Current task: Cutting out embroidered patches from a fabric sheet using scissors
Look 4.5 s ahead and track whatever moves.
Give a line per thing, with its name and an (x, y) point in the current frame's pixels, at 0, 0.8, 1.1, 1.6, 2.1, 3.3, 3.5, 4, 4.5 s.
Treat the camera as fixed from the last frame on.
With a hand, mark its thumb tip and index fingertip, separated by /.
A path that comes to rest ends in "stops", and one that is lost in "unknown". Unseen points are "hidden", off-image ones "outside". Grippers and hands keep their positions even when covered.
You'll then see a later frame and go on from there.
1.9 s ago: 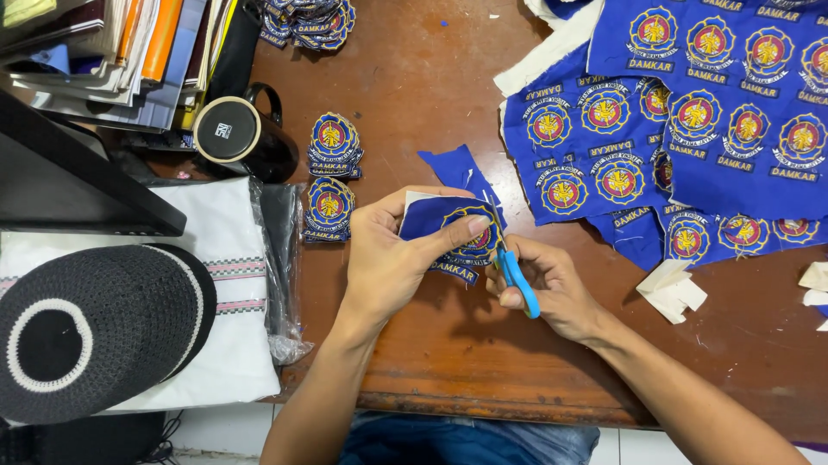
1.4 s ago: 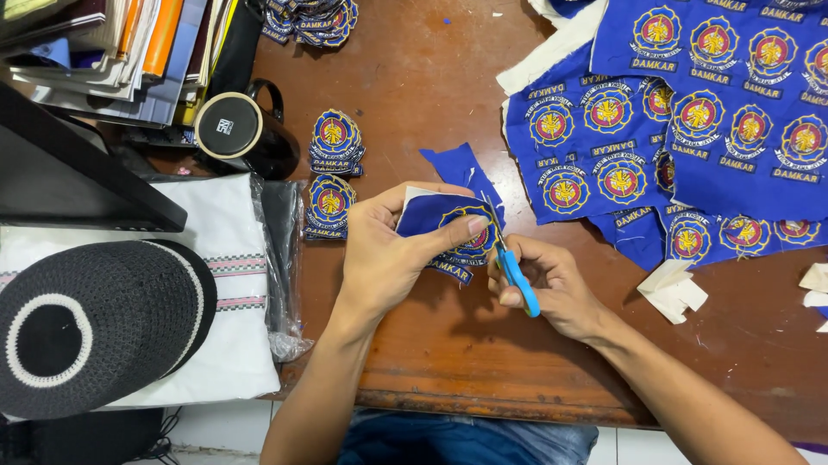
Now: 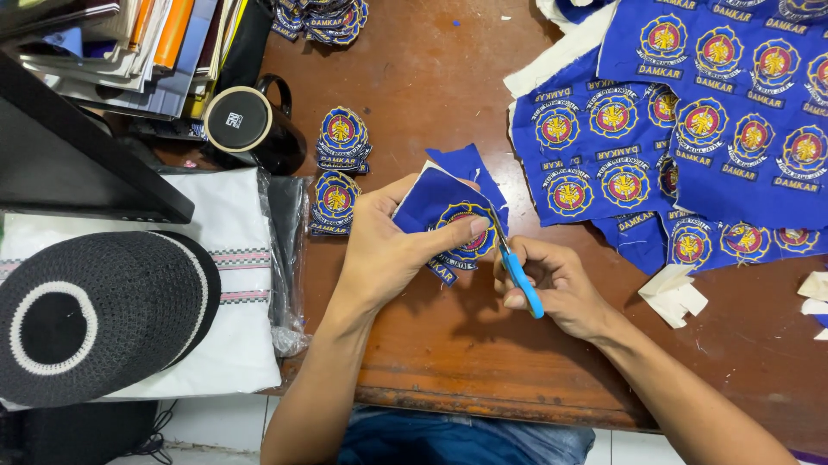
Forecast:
left hand: (490, 234)/(476, 194) (471, 236)/(462, 188) (465, 240)/(457, 187) (468, 245)/(460, 187) (472, 244)/(464, 189) (475, 224)/(466, 192) (480, 231)/(473, 195) (480, 229)/(470, 195) (484, 223)/(471, 194)
right hand: (490, 300)/(504, 280) (491, 314)/(506, 291) (490, 318)/(505, 293) (492, 311)/(507, 290) (501, 312)/(508, 294) (495, 305)/(501, 288) (502, 316)/(500, 291) (502, 306)/(499, 288) (501, 300)/(498, 283)

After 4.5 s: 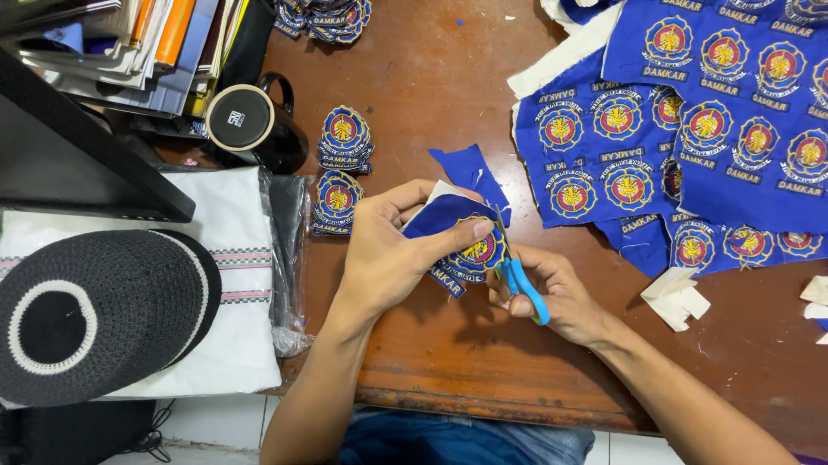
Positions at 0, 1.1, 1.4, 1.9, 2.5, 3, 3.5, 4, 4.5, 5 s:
blue fabric piece with one embroidered patch: (458, 236) (469, 234) (471, 234) (473, 236) (468, 235) (469, 234) (468, 231) (469, 228) (457, 218) (446, 214)
left hand: (489, 226)/(475, 196) (498, 221)/(481, 193) (500, 219)/(483, 192) (503, 221)/(486, 194) (498, 222)/(482, 197) (498, 218)/(482, 193) (495, 215)/(480, 191) (492, 211)/(480, 188) (485, 208)/(469, 182) (462, 223)/(445, 171)
right hand: (505, 303)/(501, 285) (505, 298)/(505, 280) (504, 296)/(503, 280) (508, 301)/(510, 283) (506, 298)/(512, 284) (497, 295)/(508, 286) (491, 290)/(509, 285) (514, 295)/(508, 286) (508, 300)/(511, 289) (512, 306)/(525, 295)

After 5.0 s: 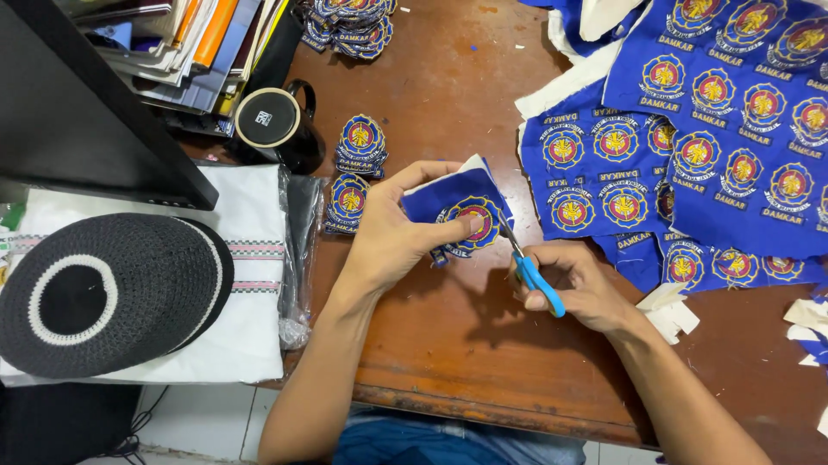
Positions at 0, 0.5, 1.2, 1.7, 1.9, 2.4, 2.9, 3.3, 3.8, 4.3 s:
blue fabric piece with one embroidered patch: (461, 212) (476, 205) (467, 179) (459, 169) (455, 169) (479, 183) (491, 190) stops
left hand: (475, 220)/(461, 173) (487, 216)/(485, 185) (477, 209)/(465, 185) (470, 198)/(456, 176) (469, 196)/(456, 177) (488, 211)/(476, 192) (501, 217)/(489, 193) stops
right hand: (516, 303)/(528, 295) (520, 307)/(511, 299) (512, 321)/(507, 302) (515, 317)/(513, 305) (519, 323)/(516, 308) (519, 307)/(508, 300) (520, 300)/(508, 288) (515, 303)/(509, 291) (507, 300)/(503, 289) (504, 294)/(506, 288)

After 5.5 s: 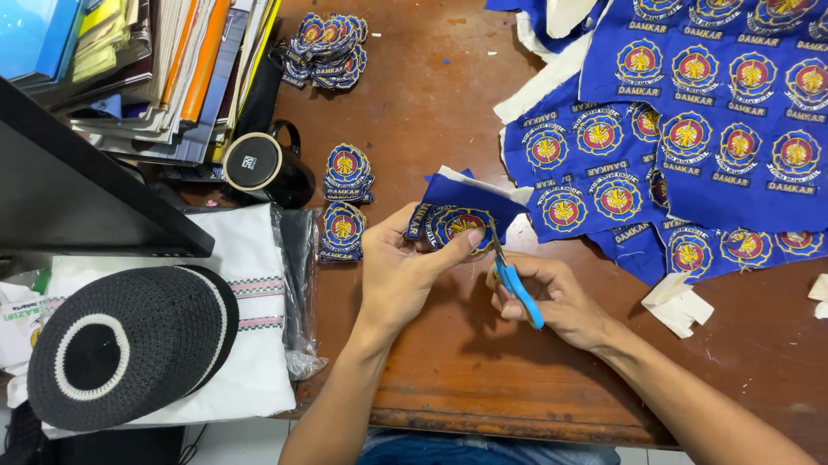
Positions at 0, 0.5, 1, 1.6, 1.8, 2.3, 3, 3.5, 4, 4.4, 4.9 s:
blue fabric piece with one embroidered patch: (466, 216) (466, 216) (458, 221) (455, 229) stops

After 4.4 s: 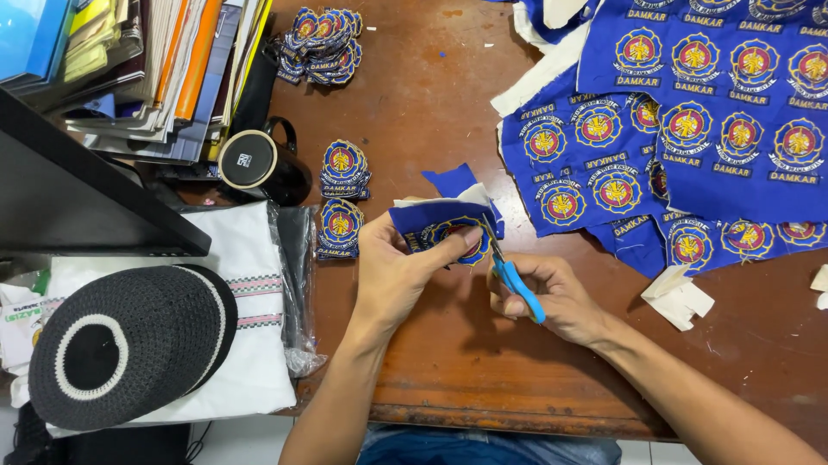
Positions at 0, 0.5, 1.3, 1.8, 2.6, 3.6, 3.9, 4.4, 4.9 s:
blue fabric piece with one embroidered patch: (446, 226) (447, 227) (449, 228) (446, 228) (436, 232) (452, 211) stops
left hand: (476, 235)/(458, 213) (475, 228)/(455, 214) (481, 231)/(458, 225) (475, 235)/(454, 218) (463, 239)/(447, 207) (479, 231)/(468, 230) (476, 228)/(466, 228) (475, 233)/(466, 229) (471, 235)/(460, 232)

